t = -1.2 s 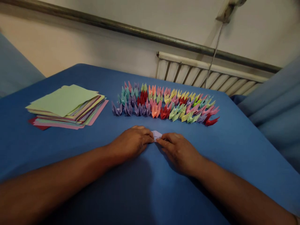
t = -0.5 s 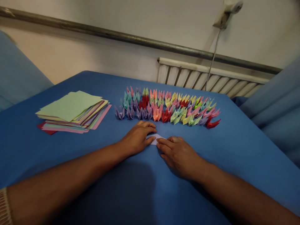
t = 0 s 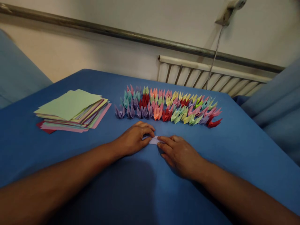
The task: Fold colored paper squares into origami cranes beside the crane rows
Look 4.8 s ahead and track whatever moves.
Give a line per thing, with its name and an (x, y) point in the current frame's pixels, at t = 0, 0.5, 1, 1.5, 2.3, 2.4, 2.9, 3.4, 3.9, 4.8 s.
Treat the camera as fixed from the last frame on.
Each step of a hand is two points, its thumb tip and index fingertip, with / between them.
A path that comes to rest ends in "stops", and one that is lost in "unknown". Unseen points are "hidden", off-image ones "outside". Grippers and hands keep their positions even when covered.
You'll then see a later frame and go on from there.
left hand: (152, 139)/(155, 138) (156, 136)/(156, 137) (157, 136)/(158, 138) (148, 140)/(154, 143) (155, 144)/(156, 144) (155, 144)/(155, 144) (154, 143)/(154, 145) (154, 144)/(155, 144) (155, 144)/(154, 143) (153, 136)/(154, 136)

